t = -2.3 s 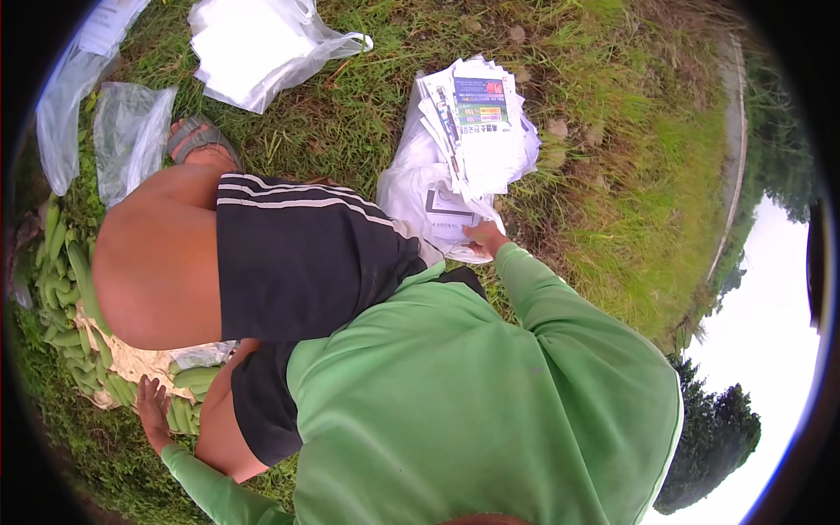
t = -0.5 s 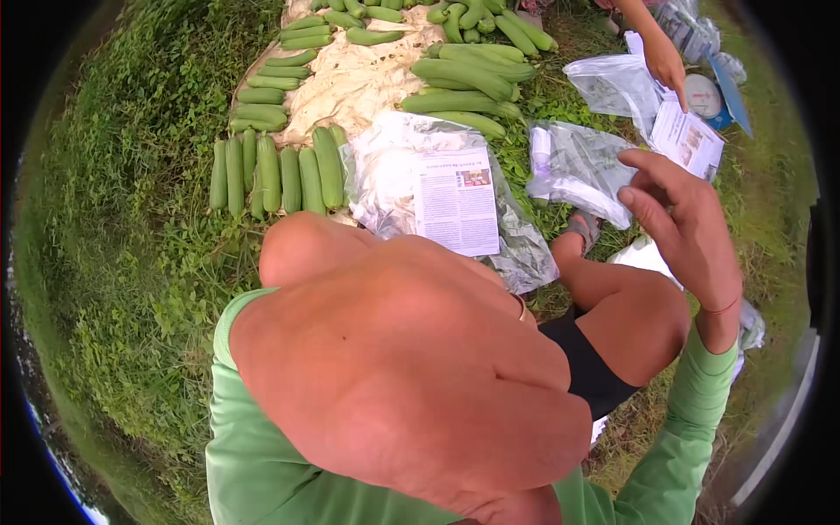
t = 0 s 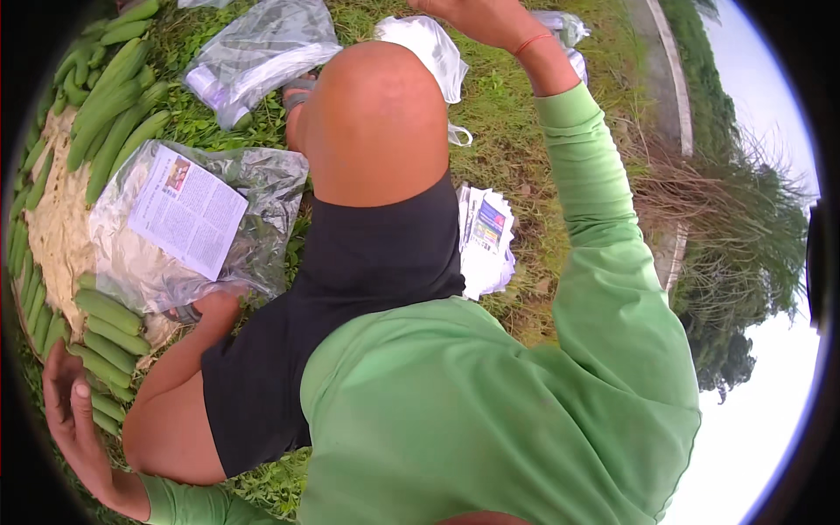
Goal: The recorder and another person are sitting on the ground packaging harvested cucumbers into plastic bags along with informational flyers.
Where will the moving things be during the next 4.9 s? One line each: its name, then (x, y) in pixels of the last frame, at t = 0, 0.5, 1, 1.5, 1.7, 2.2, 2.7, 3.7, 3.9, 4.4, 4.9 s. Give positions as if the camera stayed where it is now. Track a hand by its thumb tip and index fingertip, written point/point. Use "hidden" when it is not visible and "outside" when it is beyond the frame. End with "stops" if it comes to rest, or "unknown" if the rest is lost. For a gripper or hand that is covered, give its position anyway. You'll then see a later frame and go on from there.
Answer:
bundle of newspaper sheets: (486, 236) (491, 231) (486, 234) (515, 229) (546, 164) outside outside hidden hidden hidden hidden
left hand: (73, 373)/(60, 340) (78, 318)/(74, 304) (84, 301)/(79, 288) (82, 310)/(81, 292) (92, 298)/(88, 271) (123, 334)/(102, 297) (126, 364)/(106, 331) (79, 371)/(68, 350) (70, 374)/(62, 355) (111, 287)/(99, 281) (124, 241)/(117, 243)
right hand: (420, 16)/(421, 2) (454, 249)/(486, 230) (464, 255)/(470, 249) (523, 234)/(523, 229) (558, 175)/(552, 165) outside unknown

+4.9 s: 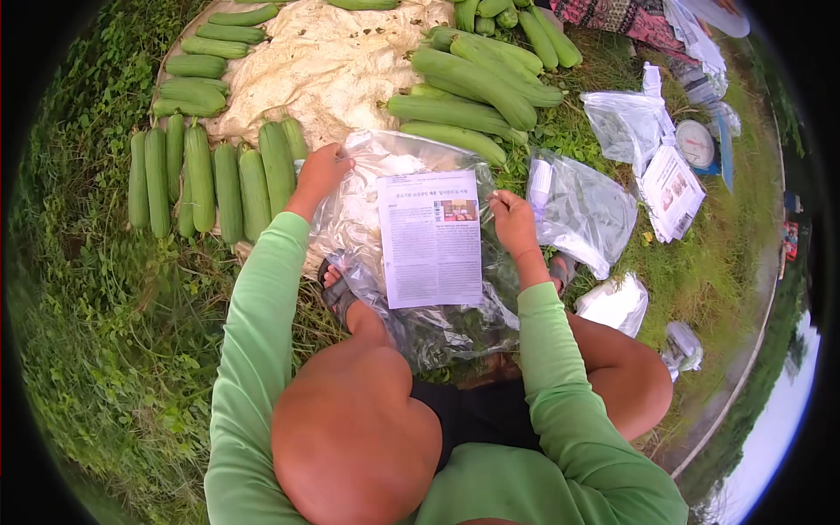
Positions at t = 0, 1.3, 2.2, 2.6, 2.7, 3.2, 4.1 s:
flat clear plastic sheet: (417, 243) (416, 195) (406, 191) stops
stack of printed flyers: (430, 239) (415, 192) (405, 186) stops
white text flyer with small photo: (430, 238) (415, 191) (404, 181) stops
green cucumber: (228, 193) (227, 185) (336, 215) (417, 242) (415, 241) (333, 178) (320, 180)
green cucumber: (255, 196) (255, 196) (255, 196) (255, 196) (257, 199) (259, 200) (350, 190)
left hand: (350, 164)/(339, 151) (245, 213)/(218, 212) (333, 267)/(316, 235) (363, 253)/(352, 225) (297, 229)/(274, 215) (266, 233)/(258, 230) (366, 249)/(357, 219)
right hand: (494, 202)/(491, 197) (426, 279)/(424, 269) (424, 268)/(422, 260) (411, 241)/(414, 234) (404, 243)/(409, 235) (327, 190)/(343, 181) (430, 254)/(429, 230)

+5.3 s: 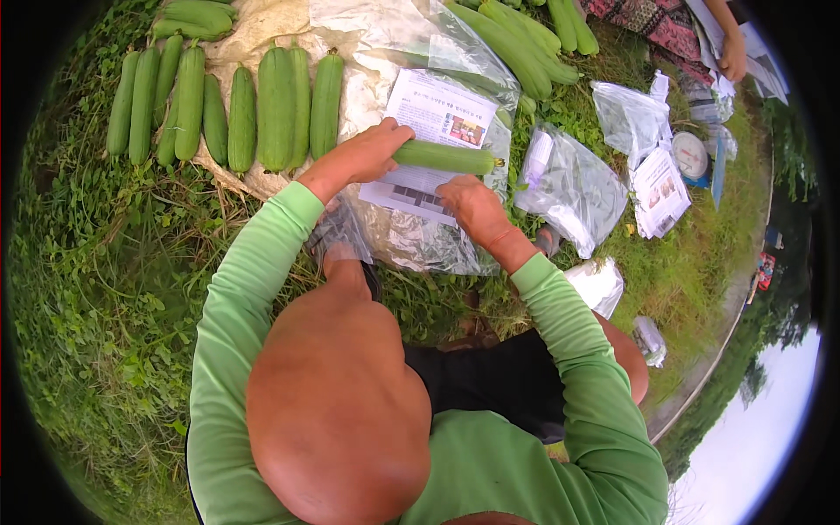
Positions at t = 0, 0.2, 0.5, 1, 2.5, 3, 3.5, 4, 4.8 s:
white text flyer with small photo: (433, 131) (426, 131) (433, 134) (432, 136) (435, 132) (437, 129) (500, 213) (670, 274) (605, 296)
green cucumber: (433, 156) (419, 162) (423, 160) (421, 161) (425, 151) (428, 155) (482, 202) (664, 254) (602, 292)
left hand: (392, 167)/(410, 137) (391, 166)/(411, 140) (397, 197)/(396, 182) (387, 187)/(385, 188) (403, 164)/(411, 146) (409, 164)/(422, 148) (436, 216)/(460, 172) (637, 263)/(635, 228) (540, 217)/(549, 192)
right hand: (451, 201)/(443, 199) (448, 205)/(445, 206) (447, 199)/(448, 198) (430, 207)/(430, 200) (443, 147)/(443, 139) (427, 173)/(432, 149) (473, 212)/(478, 187) (673, 285)/(721, 248) (582, 303)/(573, 292)

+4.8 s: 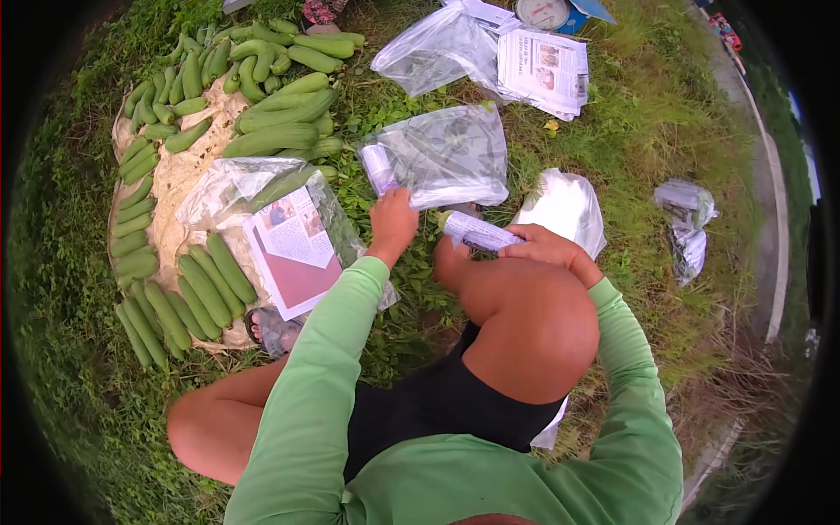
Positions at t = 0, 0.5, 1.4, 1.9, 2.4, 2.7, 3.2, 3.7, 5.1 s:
white text flyer with small photo: (480, 234) (402, 170) stops
maroon and white flyer: (294, 252) (294, 252) (294, 252) (294, 252) (294, 252) (294, 252) (294, 252) (294, 252) (276, 243)
green cucumber: (478, 232) (402, 170) stops
green cucumber: (198, 308) (198, 308) (198, 308) (198, 308) (202, 301) (203, 308) (167, 309) (303, 244) (304, 256)
left hand: (420, 211)/(408, 187) (433, 214)/(424, 197) (168, 302)/(163, 296) (220, 307)/(209, 310) (226, 310)/(213, 310) (225, 302)/(220, 305) (188, 331)/(174, 297) (305, 271)/(295, 237) (309, 280)/(299, 248)
right hand: (504, 251)/(501, 245) (438, 210)/(436, 202) (352, 224)/(334, 197) (308, 326)/(285, 297) (337, 299)/(320, 277) (348, 308)/(336, 287) (350, 254)/(350, 249) (344, 296)/(333, 280) (337, 261)/(335, 258)

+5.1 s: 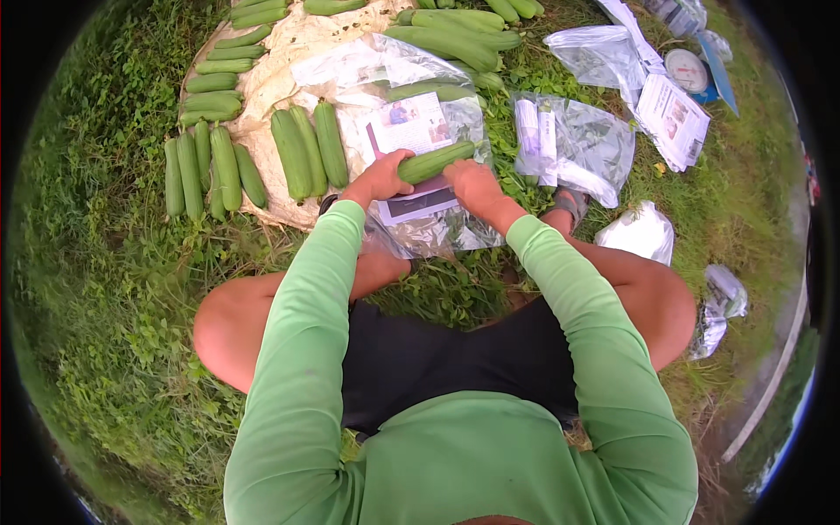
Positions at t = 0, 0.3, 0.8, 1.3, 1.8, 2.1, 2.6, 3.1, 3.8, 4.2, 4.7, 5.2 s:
maroon and white flyer: (408, 138) (400, 143) (402, 145) (401, 142) (448, 180) (439, 206) (537, 196) (573, 205) (618, 232) (644, 213) (559, 139) (571, 143)
green cucumber: (433, 163) (412, 176) (419, 164) (412, 161) (453, 182) (445, 193) (537, 196) (571, 205) (616, 232) (642, 215) (559, 147) (570, 146)
left hand: (411, 191)/(412, 156) (408, 193)/(413, 168) (418, 182)/(413, 168) (411, 169)/(402, 156) (432, 189)/(440, 143) (485, 178)/(487, 144) (518, 210)/(526, 171) (593, 216)/(581, 204) (558, 163)/(558, 150) (573, 140)/(546, 136) (538, 171)/(544, 151) (528, 168)/(538, 140)
right hand: (452, 185)/(449, 181) (452, 171)/(448, 169) (444, 151)/(441, 148) (420, 171)/(417, 165) (439, 182)/(435, 158) (488, 156)/(449, 120) (542, 220)/(523, 169) (617, 209)/(604, 175) (630, 248)/(613, 247) (654, 238)/(630, 229) (560, 167)/(557, 163) (567, 182)/(567, 172)

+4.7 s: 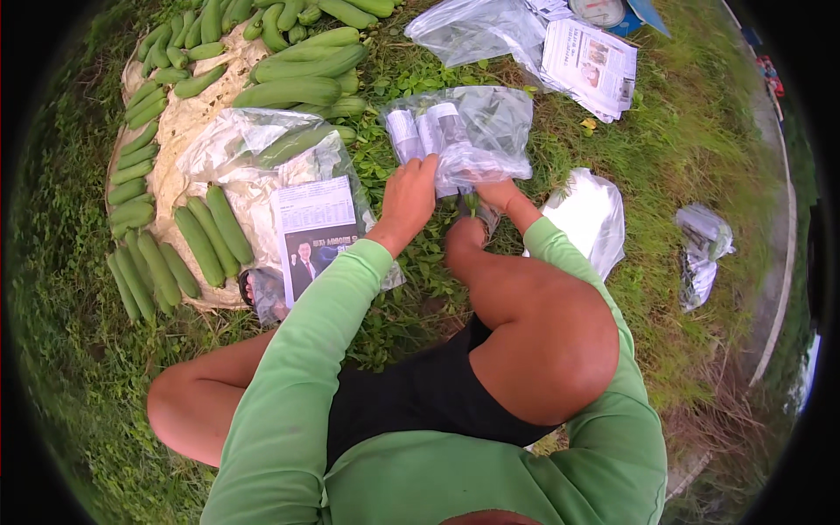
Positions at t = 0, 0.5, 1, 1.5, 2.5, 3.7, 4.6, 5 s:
maroon and white flyer: (450, 138) (473, 134) (460, 130) (460, 130) (460, 130) (460, 130) hidden hidden
clear plastic packing bag: (462, 135) (478, 138) (469, 145) (432, 136) stops
green cucumber: (230, 224) (230, 224) (230, 224) (230, 224) (230, 224) (239, 223) (221, 153) (230, 223)
green cucumber: (453, 147) (473, 138) (461, 132) (461, 132) (461, 132) (461, 132) hidden hidden
thick green cucumber: (198, 245) (198, 245) (198, 245) (198, 245) (198, 245) (211, 243) (216, 234) (219, 232)
left hand: (429, 184)/(431, 160) (414, 188)/(416, 152) (163, 218)/(161, 199) (233, 395)/(248, 383) (239, 326)/(252, 317) (208, 232)/(211, 241) (211, 227)/(212, 235) (211, 227)/(215, 233)
right hand: (463, 168)/(463, 162) (483, 178)/(483, 165) (520, 159)/(517, 142) (375, 248)/(356, 194) (350, 308)/(332, 258) (239, 241)/(254, 226) (221, 163)/(242, 146) (231, 236)/(238, 232)

